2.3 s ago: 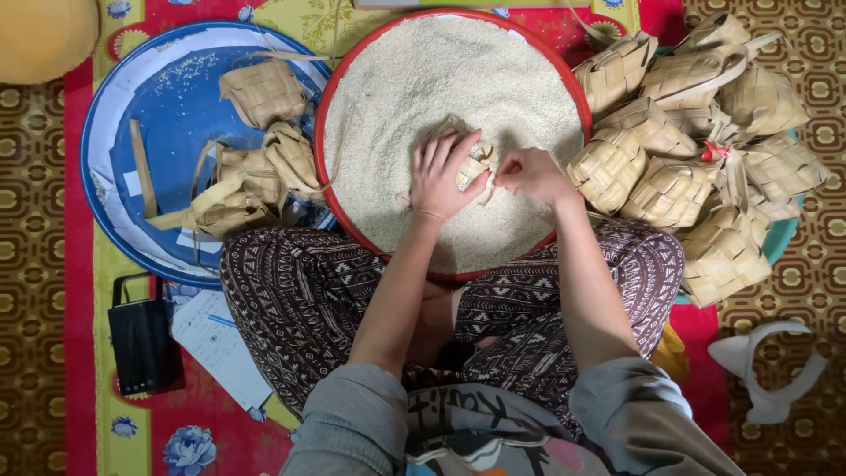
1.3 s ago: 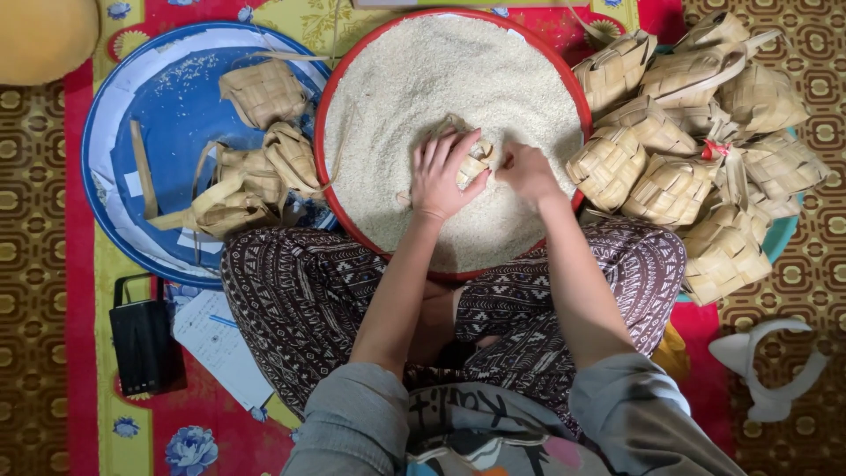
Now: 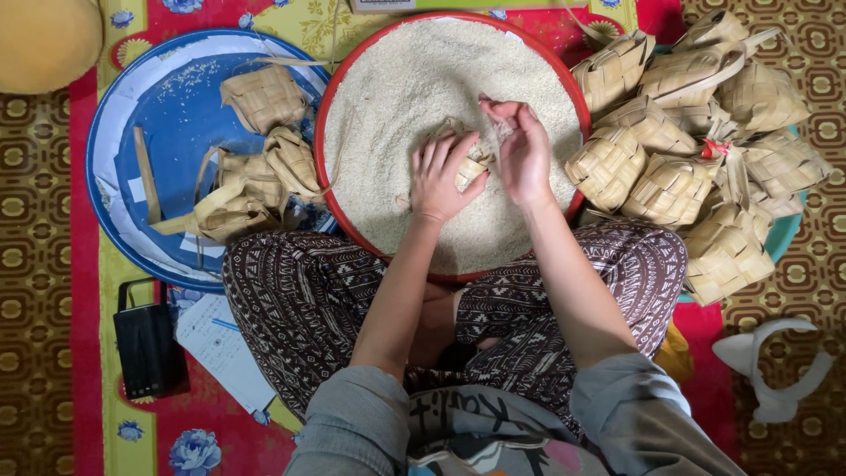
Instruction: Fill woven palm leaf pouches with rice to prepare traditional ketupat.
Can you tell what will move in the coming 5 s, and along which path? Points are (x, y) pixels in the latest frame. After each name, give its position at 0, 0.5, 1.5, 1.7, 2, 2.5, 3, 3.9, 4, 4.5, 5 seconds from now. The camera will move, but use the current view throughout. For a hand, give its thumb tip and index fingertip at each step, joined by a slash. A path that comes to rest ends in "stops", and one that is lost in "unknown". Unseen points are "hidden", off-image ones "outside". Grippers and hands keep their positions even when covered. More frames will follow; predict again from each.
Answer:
right hand: (526, 109)/(496, 110) (545, 115)/(522, 113) (541, 102)/(519, 103) (565, 110)/(548, 108) (525, 121)/(503, 117) (551, 104)/(519, 95) (574, 106)/(544, 99) (511, 120)/(496, 117) (494, 125)/(481, 126) (572, 117)/(567, 117) (562, 111)/(548, 108)

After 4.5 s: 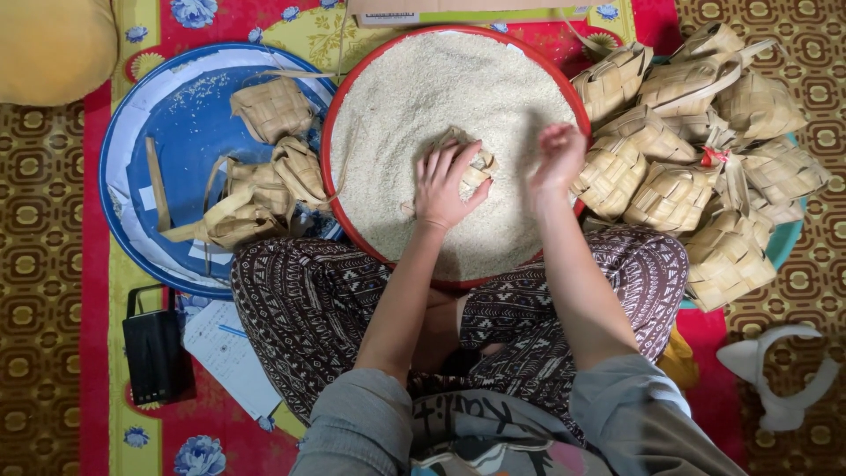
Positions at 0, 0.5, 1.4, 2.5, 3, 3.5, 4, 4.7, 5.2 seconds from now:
woven palm leaf pouch: (472, 167) (469, 167) (473, 164) (470, 165) (473, 166) (473, 166) (466, 165) (454, 166) (452, 161)
left hand: (488, 180)/(478, 143) (487, 180)/(477, 142) (474, 169)/(478, 141) (486, 177)/(477, 141) (487, 177)/(479, 142) (487, 174)/(480, 140) (457, 144)/(460, 123) (359, 106)/(389, 80) (346, 125)/(381, 92)
right hand: (569, 127)/(563, 127) (559, 121)/(545, 118) (512, 136)/(504, 132) (536, 130)/(532, 127) (552, 121)/(533, 117) (493, 137)/(485, 133) (487, 137)/(473, 124) (467, 154)/(467, 122) (390, 235)/(372, 186)

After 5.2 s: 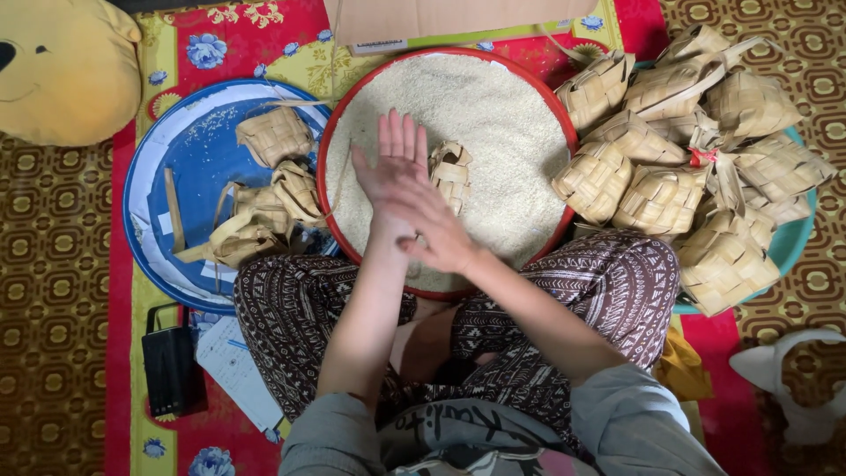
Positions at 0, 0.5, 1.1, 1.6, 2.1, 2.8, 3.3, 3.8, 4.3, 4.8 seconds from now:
woven palm leaf pouch: (449, 175) (445, 173) (440, 171) (474, 153) (474, 158) (466, 169) (472, 173) (464, 168) (469, 167) (460, 178)
left hand: (351, 146)/(382, 115) (378, 127)/(425, 94) (409, 175)/(412, 166) (445, 154)/(452, 145) (463, 188)/(448, 169) (450, 230)/(453, 227) (449, 200)/(454, 200) stops
right hand: (393, 248)/(374, 202) (466, 151)/(476, 116) (415, 183)/(448, 137) (452, 165)/(484, 123) (453, 175)/(477, 117) (447, 189)/(464, 138) (445, 178)/(470, 141) (449, 185)/(460, 146) (455, 185)/(464, 143) (438, 183)/(455, 142)

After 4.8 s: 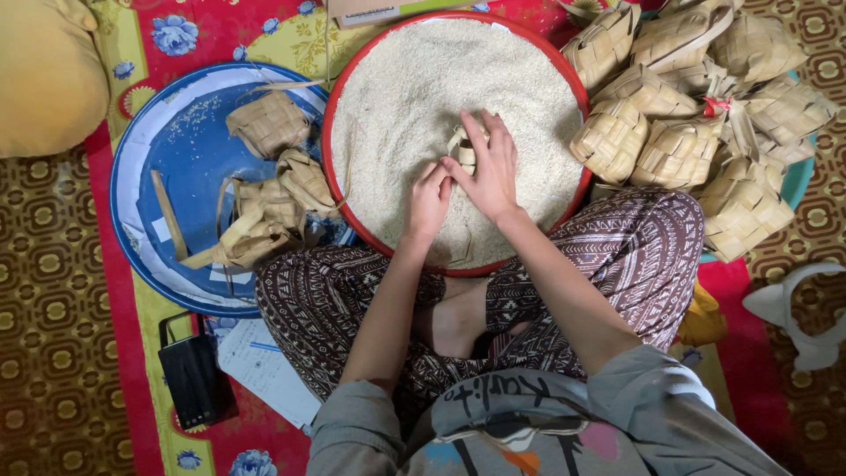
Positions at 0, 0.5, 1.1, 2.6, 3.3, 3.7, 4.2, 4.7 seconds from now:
left hand: (450, 177)/(454, 174) (453, 177)/(457, 175) (451, 176)/(456, 176) (449, 176)/(452, 172) (420, 129)/(416, 118) (408, 102)/(432, 115) (450, 69)/(474, 87) (410, 118)/(422, 114)

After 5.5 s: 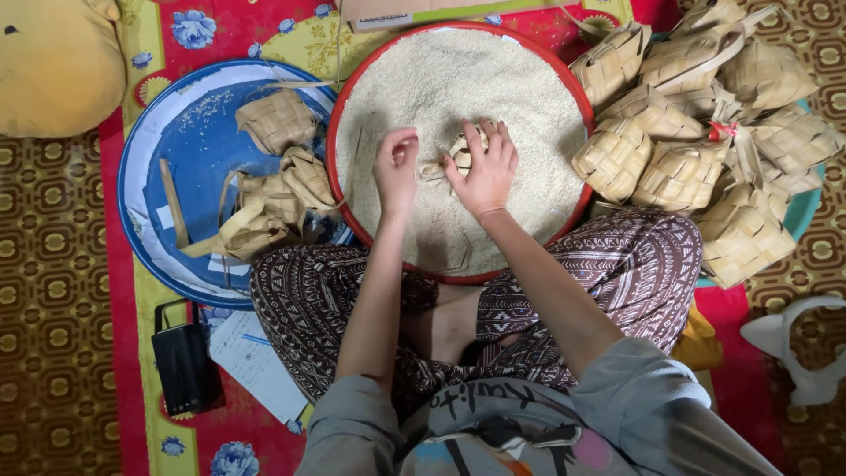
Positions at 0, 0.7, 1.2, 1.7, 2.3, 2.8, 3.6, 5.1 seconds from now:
left hand: (420, 140)/(416, 131) (445, 179)/(445, 176) (455, 161)/(434, 161) (419, 132)/(413, 122) (467, 143)/(479, 129) (465, 125)/(469, 124) (421, 133)/(430, 131) (399, 139)/(413, 127)

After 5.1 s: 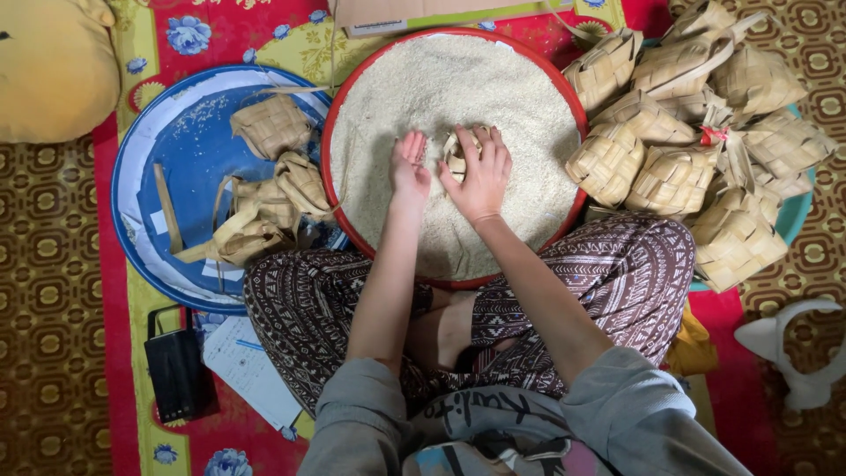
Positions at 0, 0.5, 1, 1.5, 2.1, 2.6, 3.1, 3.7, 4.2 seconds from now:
left hand: (396, 141)/(410, 129) (408, 77)/(437, 98) (390, 111)/(416, 117) (398, 159)/(395, 150) (405, 117)/(429, 136) (405, 123)/(412, 117) (390, 115)/(409, 120) (403, 99)/(425, 105) (386, 131)/(402, 136)

